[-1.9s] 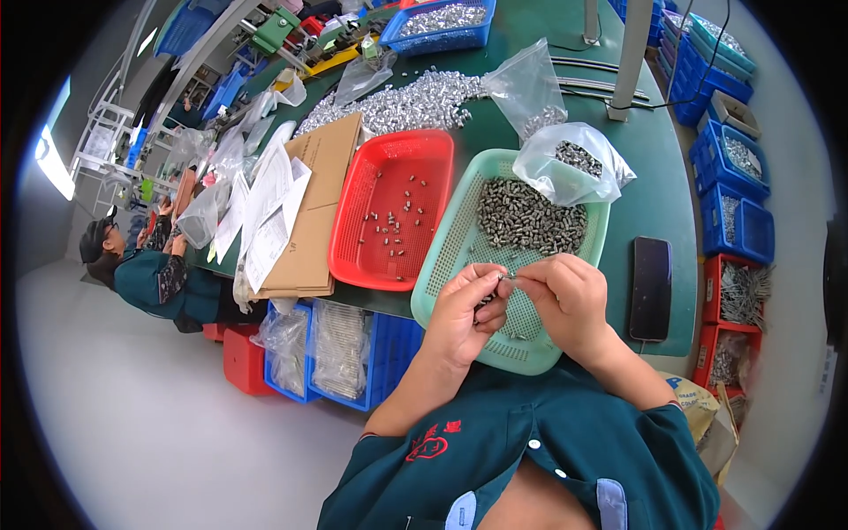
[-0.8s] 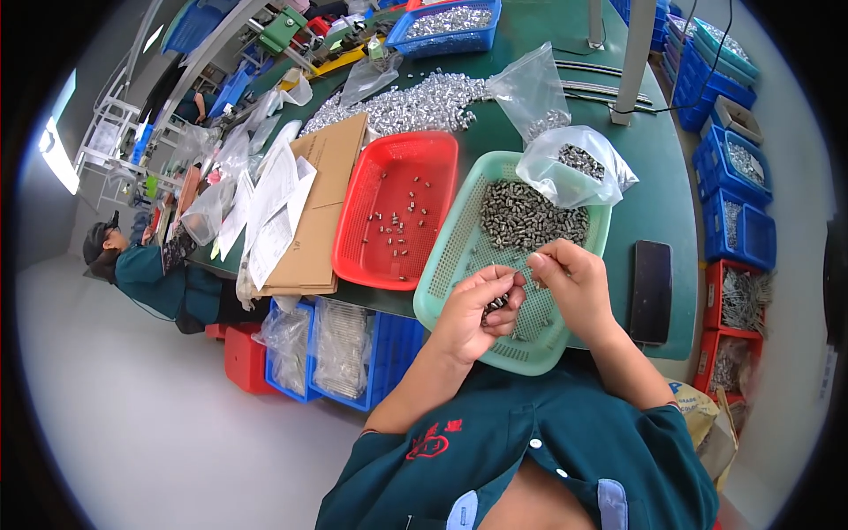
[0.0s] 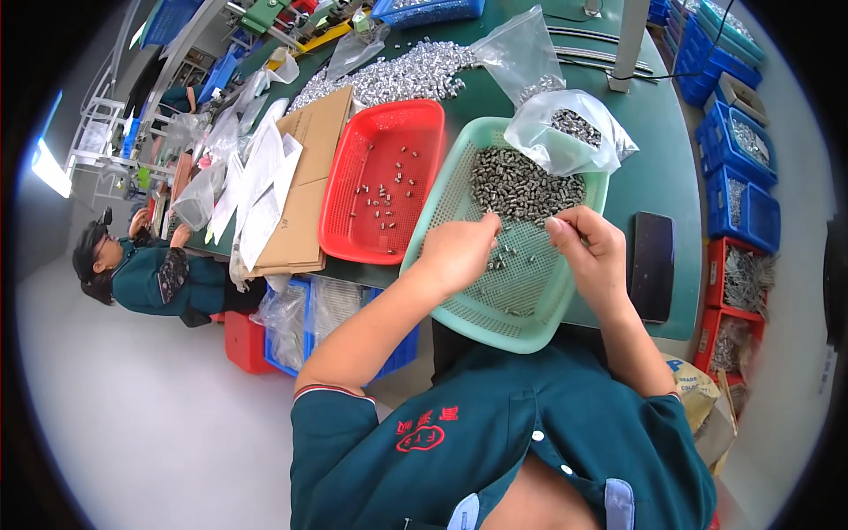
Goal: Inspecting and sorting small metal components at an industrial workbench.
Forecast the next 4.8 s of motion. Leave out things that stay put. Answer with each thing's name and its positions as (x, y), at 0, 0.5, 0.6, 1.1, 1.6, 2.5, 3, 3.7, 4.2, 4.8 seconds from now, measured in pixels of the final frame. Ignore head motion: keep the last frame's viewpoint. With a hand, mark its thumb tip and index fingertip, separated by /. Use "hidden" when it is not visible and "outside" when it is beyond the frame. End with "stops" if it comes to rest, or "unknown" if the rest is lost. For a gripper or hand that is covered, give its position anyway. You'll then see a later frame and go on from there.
thin metal gauge pin: (542, 228) (538, 220) (540, 221) (523, 239) (514, 249) (523, 252) (538, 219) (511, 242) stops
handful of small metal sleeves: hidden hidden hidden (498, 247) (498, 260) (469, 295) (391, 230) (478, 270) (478, 268) (481, 279)
left hand: (496, 241)/(488, 232) (489, 233)/(489, 227) (501, 223)/(506, 229) (490, 238)/(505, 247) (492, 252)/(505, 261) (493, 276)/(499, 296) (373, 202)/(402, 200) (480, 242)/(495, 237) (479, 237)/(490, 235) (489, 241)/(495, 266)
right hand: (550, 224)/(556, 227) (549, 224)/(555, 227) (549, 226)/(554, 230) (532, 237)/(538, 237) (526, 243)/(533, 245) (532, 230)/(536, 245) (542, 221)/(544, 239) (525, 234)/(525, 239) (519, 240)/(525, 240) (512, 240)/(522, 254)

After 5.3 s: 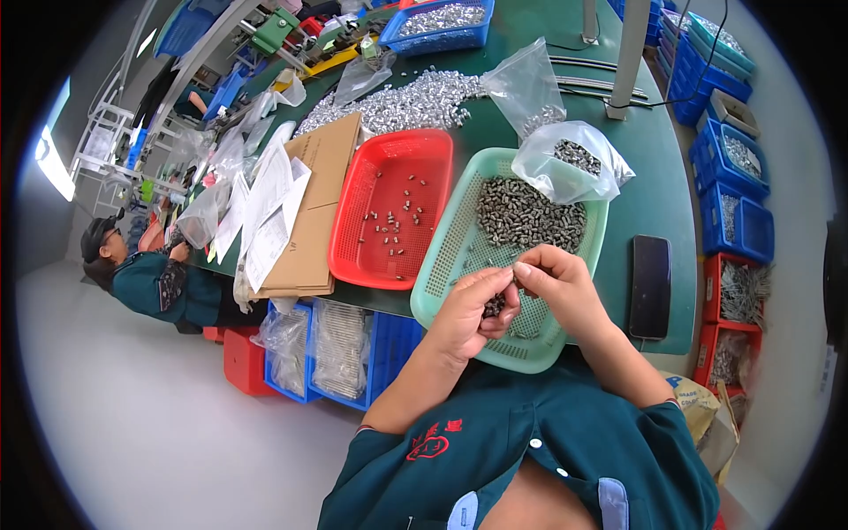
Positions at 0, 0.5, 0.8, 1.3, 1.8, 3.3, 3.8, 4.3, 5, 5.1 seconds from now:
thin metal gauge pin: (514, 273) (536, 256) (525, 266) (514, 270) (509, 279) (512, 268) (517, 262) (509, 271) hidden hidden
handful of small metal sleeves: (494, 305) (492, 298) (486, 299) (488, 305) (485, 307) (484, 300) (478, 296) (475, 293) stops
left hand: (503, 268)/(506, 296) (488, 255)/(508, 279) (493, 275)/(507, 267) (492, 272)/(520, 260) (493, 270)/(519, 259) (485, 261)/(505, 262) (481, 262)/(497, 260) (490, 264)/(497, 264) (463, 262)/(479, 263) (465, 263)/(478, 263)
right hand: (521, 266)/(519, 272) (548, 248)/(547, 252) (539, 258)/(542, 261) (530, 266)/(530, 265) (522, 277)/(521, 272) (531, 262)/(525, 269) (535, 258)/(531, 263) (523, 271)/(529, 272) (546, 252)/(557, 259) (546, 251)/(557, 258)

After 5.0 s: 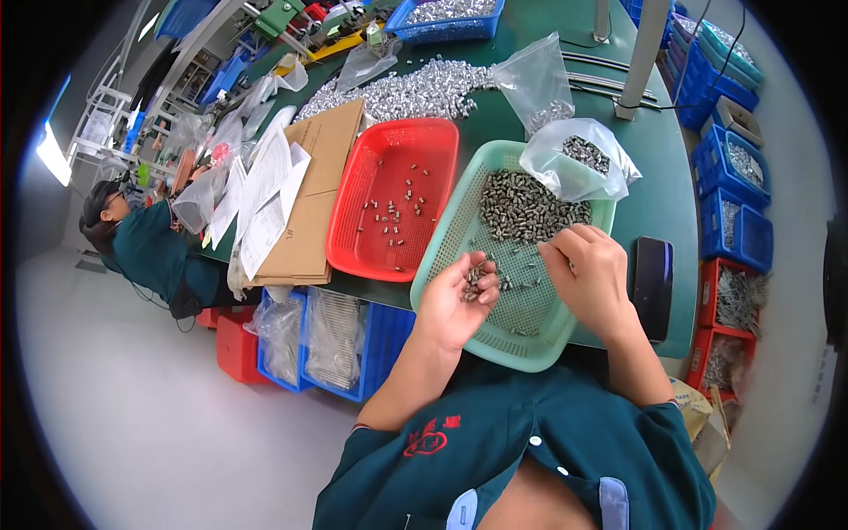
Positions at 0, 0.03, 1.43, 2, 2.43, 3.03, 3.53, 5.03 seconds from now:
thin metal gauge pin: hidden hidden (519, 271) (512, 268) (518, 264) (516, 261) (516, 257) (528, 251)
handful of small metal sleeves: (473, 284) (473, 283) (486, 294) (486, 283) (484, 285) (482, 277) (468, 266) (461, 266)
left hand: (465, 255)/(481, 256) (466, 256)/(480, 257) (489, 265)/(498, 267) (481, 255)/(504, 261) (485, 265)/(492, 260) (489, 261)/(490, 257) (491, 257)/(485, 255) (475, 253)/(483, 250)
right hand: (550, 248)/(561, 256) (551, 247)/(561, 254) (533, 268)/(537, 267) (531, 258)/(528, 268) (535, 255)/(532, 263) (536, 257)/(534, 264) (530, 255)/(530, 264) (541, 245)/(542, 268)

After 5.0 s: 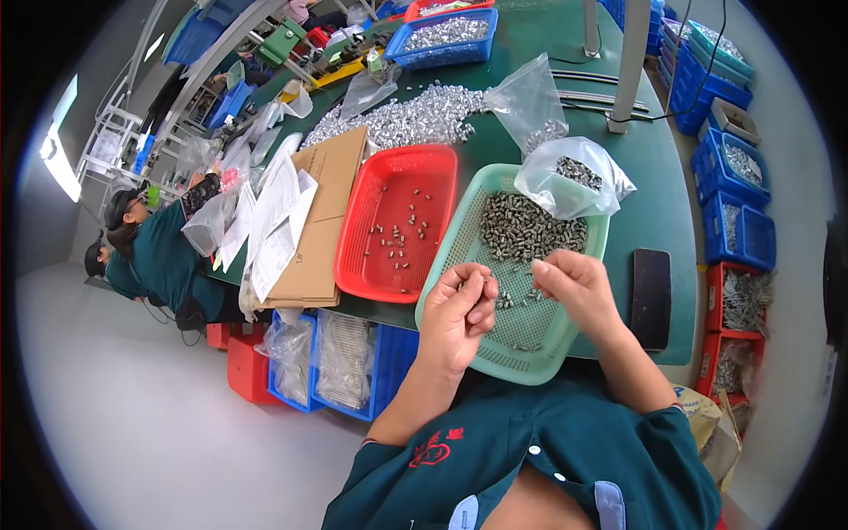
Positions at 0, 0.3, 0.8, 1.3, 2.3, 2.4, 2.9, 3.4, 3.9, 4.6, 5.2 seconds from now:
thin metal gauge pin: (526, 270) (512, 286) (517, 289) (513, 293) (522, 293) (525, 291) (520, 291) (518, 294) (519, 299) (512, 298) (541, 266)
handful of small metal sleeves: (462, 288) (477, 305) hidden hidden (499, 317) (498, 317) (493, 319) (492, 320) (495, 322) (486, 324) (440, 275)
left hand: (475, 275)/(482, 272) (484, 280)/(492, 279) (492, 285)/(498, 287) (496, 285)/(499, 287) (504, 292)/(508, 295) (506, 292)/(513, 301) (498, 286)/(508, 310) (499, 285)/(507, 312) (501, 286)/(511, 311) (496, 286)/(501, 314) (423, 247)/(447, 258)
right hand: (538, 265)/(540, 286) (531, 284)/(543, 288) (528, 286)/(538, 289) (529, 294)/(540, 295) (529, 285)/(543, 292) (531, 279)/(544, 290) (530, 280)/(536, 285) (532, 294)/(536, 289) (533, 297)/(542, 291) (518, 292)/(533, 295) (546, 265)/(547, 283)

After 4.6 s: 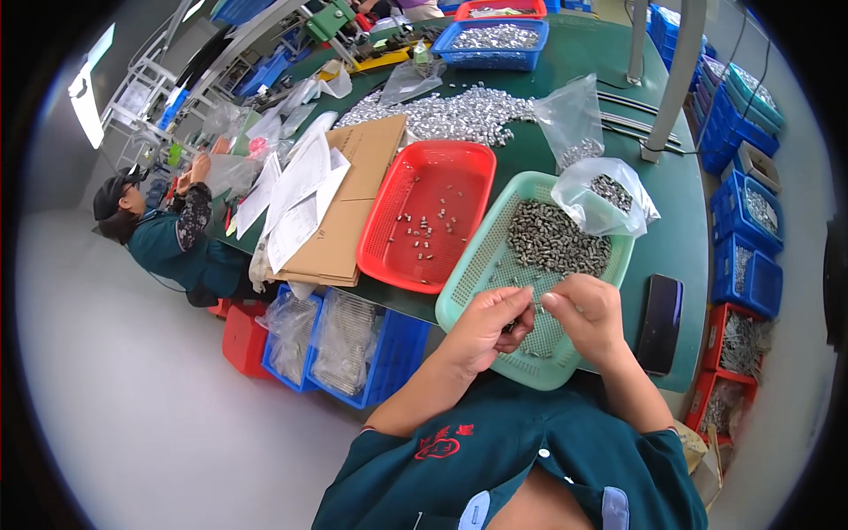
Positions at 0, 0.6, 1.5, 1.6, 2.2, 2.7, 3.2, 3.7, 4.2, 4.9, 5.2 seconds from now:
thin metal gauge pin: (538, 303) (570, 277) (538, 302) (537, 301) (534, 303) (542, 295) stops
handful of small metal sleeves: (509, 325) (469, 271) hidden hidden (519, 314) (510, 302) (508, 310) (506, 304) (508, 302) stops
left hand: (525, 289)/(525, 318) (456, 241)/(479, 255) (529, 277)/(553, 283) (536, 278)/(552, 281) (534, 279)/(552, 286) (509, 275)/(529, 286) (512, 284)/(519, 288) (518, 289)/(520, 290) (522, 292)/(518, 294) (526, 294)/(520, 295) (535, 294)/(528, 298)
right hand: (545, 298)/(559, 304) (575, 277)/(573, 294) (545, 300)/(551, 306) (545, 298)/(551, 306) (540, 300)/(545, 323) (555, 289)/(555, 310) (554, 289)/(549, 307) (553, 291)/(549, 309) (552, 296)/(558, 304) (553, 298)/(563, 306) (546, 302)/(557, 312)

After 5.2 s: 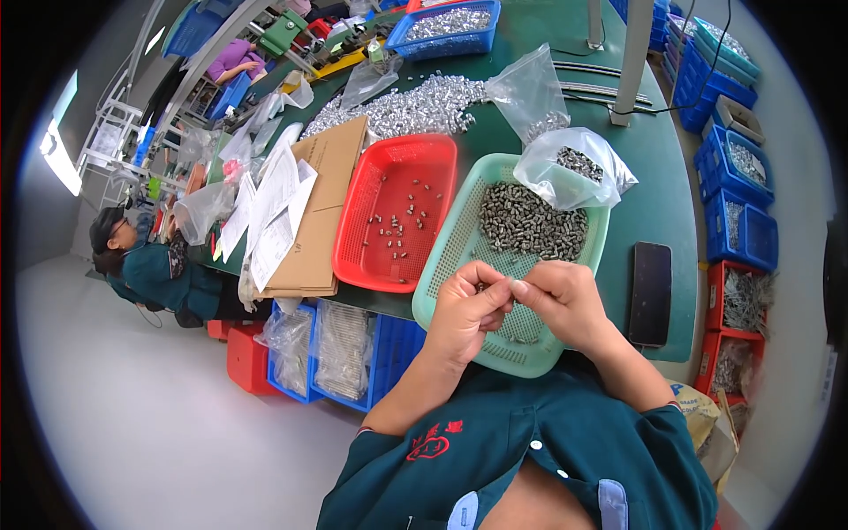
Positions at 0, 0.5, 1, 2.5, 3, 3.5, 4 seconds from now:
handful of small metal sleeves: (481, 288) (477, 289) (478, 304) (485, 300) (481, 306) (476, 301) (472, 298)
left hand: (504, 280)/(499, 285) (463, 261)/(490, 261) (477, 275)/(491, 279) (482, 281)/(492, 268) (480, 276)/(493, 280) (496, 279)/(500, 285) (465, 273)/(478, 266)
right hand: (517, 287)/(532, 295) (529, 269)/(551, 286) (526, 285)/(531, 283) (534, 261)/(531, 267) (523, 275)/(525, 278) (517, 288)/(526, 285) (534, 261)/(550, 266)

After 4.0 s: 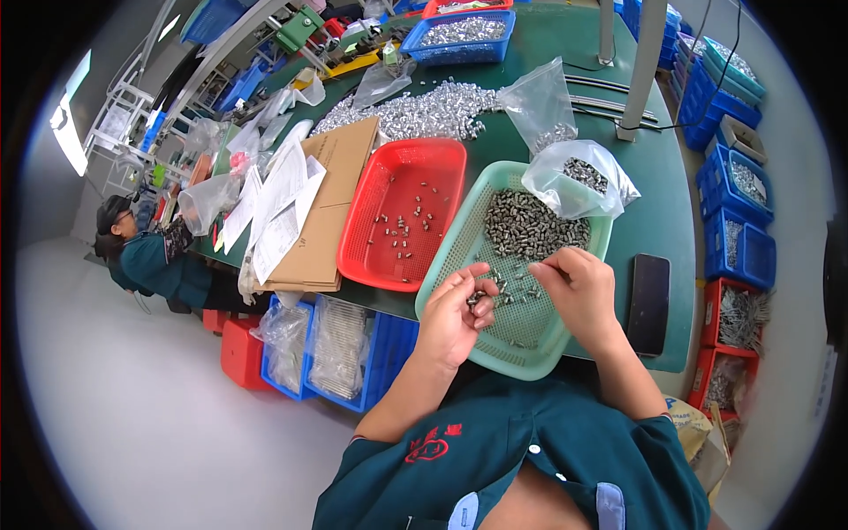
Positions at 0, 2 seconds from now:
left hand: (469, 275)/(482, 268) (488, 278)/(497, 273)
right hand: (538, 266)/(553, 271) (538, 266)/(532, 271)

